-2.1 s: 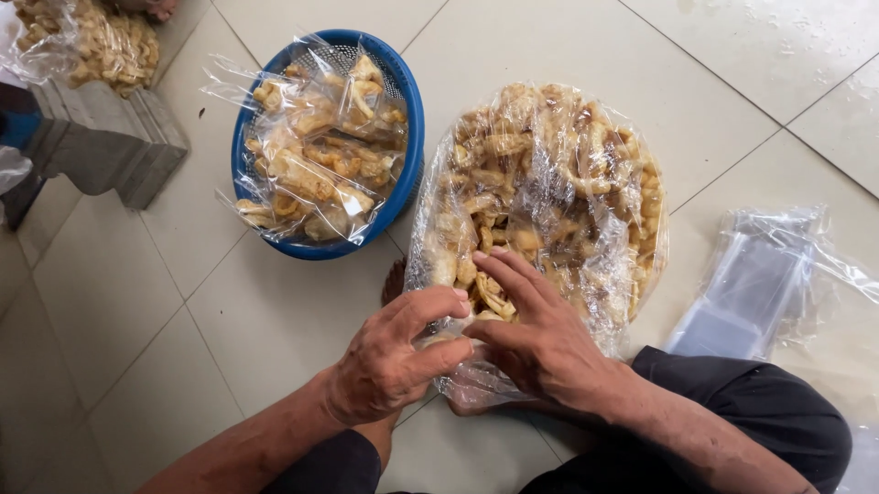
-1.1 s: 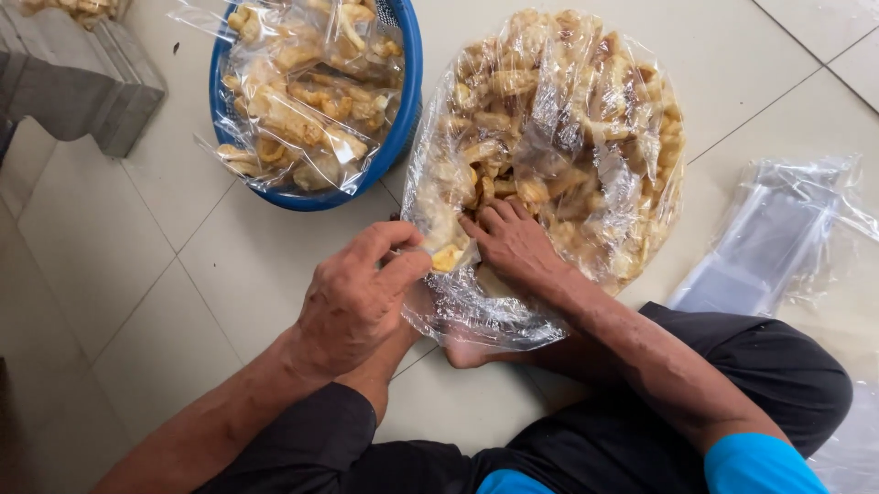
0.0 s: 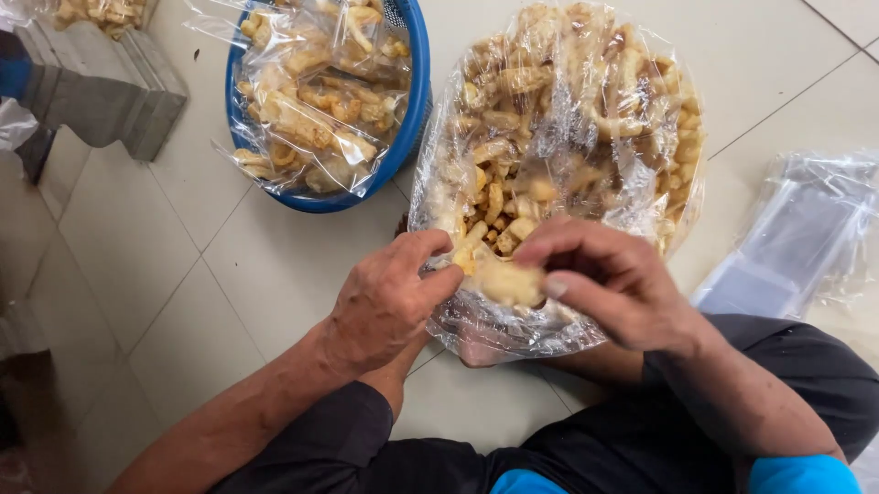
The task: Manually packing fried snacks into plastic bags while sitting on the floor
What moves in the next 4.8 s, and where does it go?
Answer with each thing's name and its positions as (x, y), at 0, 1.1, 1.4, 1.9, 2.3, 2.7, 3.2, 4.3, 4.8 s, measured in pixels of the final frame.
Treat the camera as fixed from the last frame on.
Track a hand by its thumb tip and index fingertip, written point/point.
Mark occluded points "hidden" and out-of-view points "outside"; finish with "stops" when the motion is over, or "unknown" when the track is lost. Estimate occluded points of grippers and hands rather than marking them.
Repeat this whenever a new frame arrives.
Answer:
small clear plastic snack bag: (461, 261) (466, 285) (483, 285) (401, 214) (355, 94) (342, 96) stops
pale chunky fried snack piece: (510, 283) (467, 288) (476, 287) (408, 234) (370, 95) hidden hidden hidden hidden
left hand: (448, 263)/(459, 273) (454, 284)/(464, 275) (483, 313)/(484, 239) (375, 175)/(375, 182) (294, 83)/(272, 69) (352, 114)/(311, 50) (458, 290)/(447, 240) (494, 424)/(493, 388) (489, 423)/(489, 385)
right hand: (546, 282)/(525, 259) (494, 297)/(480, 271) (513, 280)/(499, 274) (532, 244)/(523, 216) (521, 230)/(516, 218) (540, 204)/(532, 192) (545, 251)/(547, 233) (849, 243)/outside outside

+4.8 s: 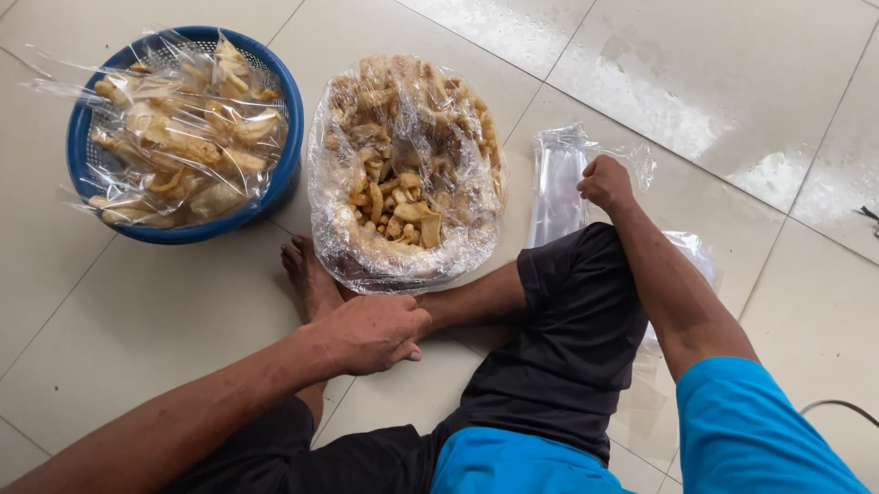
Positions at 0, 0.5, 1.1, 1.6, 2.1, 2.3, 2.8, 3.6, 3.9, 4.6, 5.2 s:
small clear plastic snack bag: (573, 192) (624, 192) (448, 254) (378, 259) (381, 257) (381, 263) (413, 225) (362, 172) (383, 189) (389, 217) (407, 230)
left hand: (420, 356)/(410, 329) (433, 334)/(433, 307) (400, 255)/(411, 243) (363, 238)/(356, 224) (379, 254)/(376, 237) (374, 257)/(369, 237) (402, 239)/(401, 198) (363, 181)/(371, 185) (362, 188)/(370, 191) (376, 217)/(383, 233) (392, 226)/(411, 216)
right hand: (578, 191)/(584, 181) (651, 162)/(649, 161) (493, 225)/(483, 242) (394, 298)/(426, 291) (420, 369)/(436, 366) (419, 375)/(424, 371) (416, 214)/(411, 212) (375, 192)/(377, 178) (400, 175)/(397, 170) (406, 210)/(405, 206) (403, 237)/(405, 232)

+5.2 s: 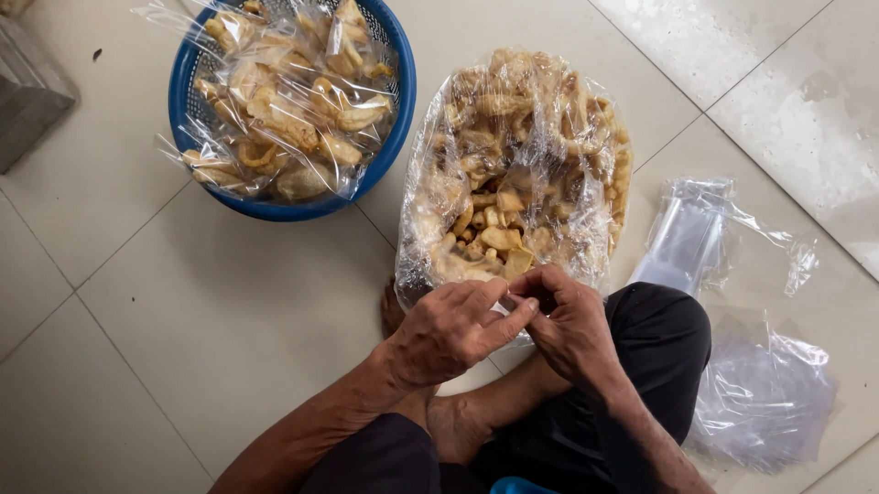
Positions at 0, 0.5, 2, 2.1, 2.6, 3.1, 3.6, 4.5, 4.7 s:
small clear plastic snack bag: (516, 302) (504, 293) (507, 289) (507, 283) (505, 282) (506, 280) (514, 276) (504, 283) (503, 276)
curved fried snack strip: hidden hidden (540, 288) (541, 278) (517, 280) (502, 277) hidden hidden hidden
left hand: (504, 303)/(532, 299) (479, 292)/(480, 306) (486, 287)/(482, 291) (488, 291)/(482, 297) (499, 286)/(490, 292) (511, 294)/(506, 296) (508, 296)/(501, 296) (483, 275)/(478, 284) (478, 276)/(477, 278)
right hand: (505, 299)/(509, 294) (526, 285)/(525, 272) (572, 274)/(557, 280) (568, 270)/(556, 272) (520, 310)/(532, 278) (517, 301)/(522, 276) (520, 299)/(522, 285) (670, 241)/(685, 233) unknown

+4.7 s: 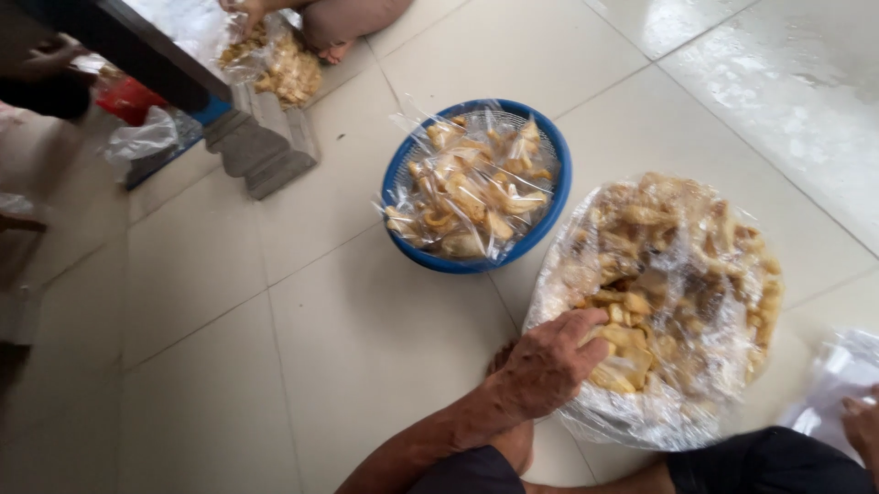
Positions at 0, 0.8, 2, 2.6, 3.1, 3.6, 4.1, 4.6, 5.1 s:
small clear plastic snack bag: (617, 353) (605, 349) (604, 331) (603, 339) (589, 343) (595, 360) (609, 376) (391, 169) (395, 173)
long golden fried snack piece: hidden hidden hidden (665, 340) (603, 348) (591, 358) hidden hidden hidden
left hand: (592, 346)/(591, 348) (571, 358)/(585, 358) (586, 333)/(584, 334) (578, 339)/(583, 338) (583, 346)/(578, 343) (603, 363)/(601, 361) (604, 378)/(616, 365) (374, 174)/(367, 175) (387, 186)/(389, 193)

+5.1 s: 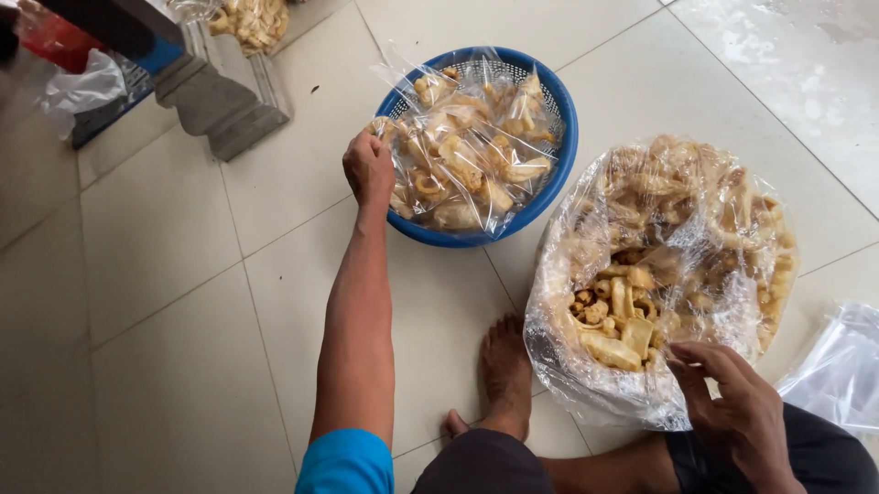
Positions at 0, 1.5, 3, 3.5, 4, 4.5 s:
small clear plastic snack bag: (386, 132) (442, 135) stops
left hand: (377, 146)/(380, 154) (663, 434)/(679, 424) (653, 430)/(670, 420) (651, 430)/(667, 419) (648, 428)/(665, 414) (648, 427)/(662, 413)
right hand: (676, 369)/(678, 345) outside outside outside outside outside

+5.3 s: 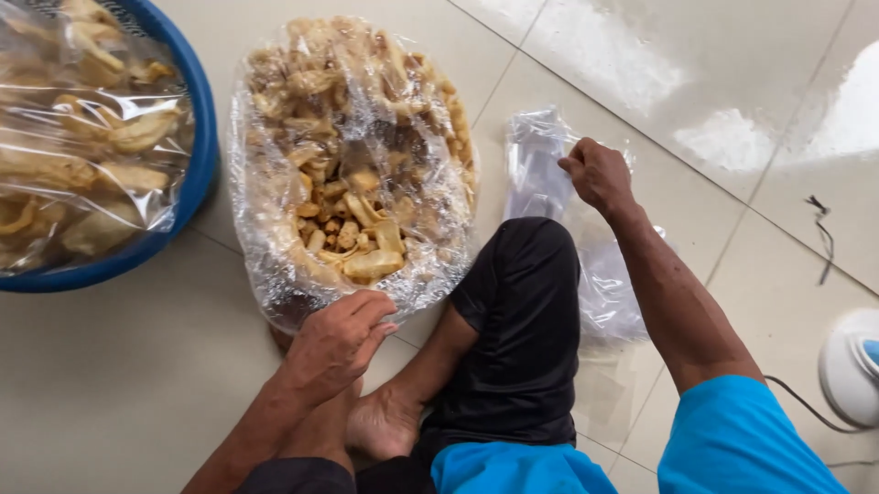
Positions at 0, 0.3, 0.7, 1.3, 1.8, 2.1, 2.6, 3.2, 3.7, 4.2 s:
empty clear plastic bag: hidden hidden hidden (572, 194) (573, 190) (614, 222) (443, 354) (453, 348) (454, 352) (465, 381)
left hand: (395, 326)/(401, 312) (385, 331)/(389, 309) (407, 369)/(409, 350) (440, 489)/(438, 480) outside/(445, 492) (461, 489)/(458, 474) (420, 322)/(427, 315) (420, 321)/(426, 328) (432, 322)/(433, 321) (460, 346)/(435, 357)
right hand: (563, 164)/(575, 165) (584, 159)/(590, 147) (566, 232)/(580, 232) (570, 184)/(577, 193) (574, 187)/(577, 193) (639, 199)/(638, 192) (457, 346)/(450, 325) (471, 318)/(468, 314) (468, 324)/(466, 322) (474, 366)/(479, 317)

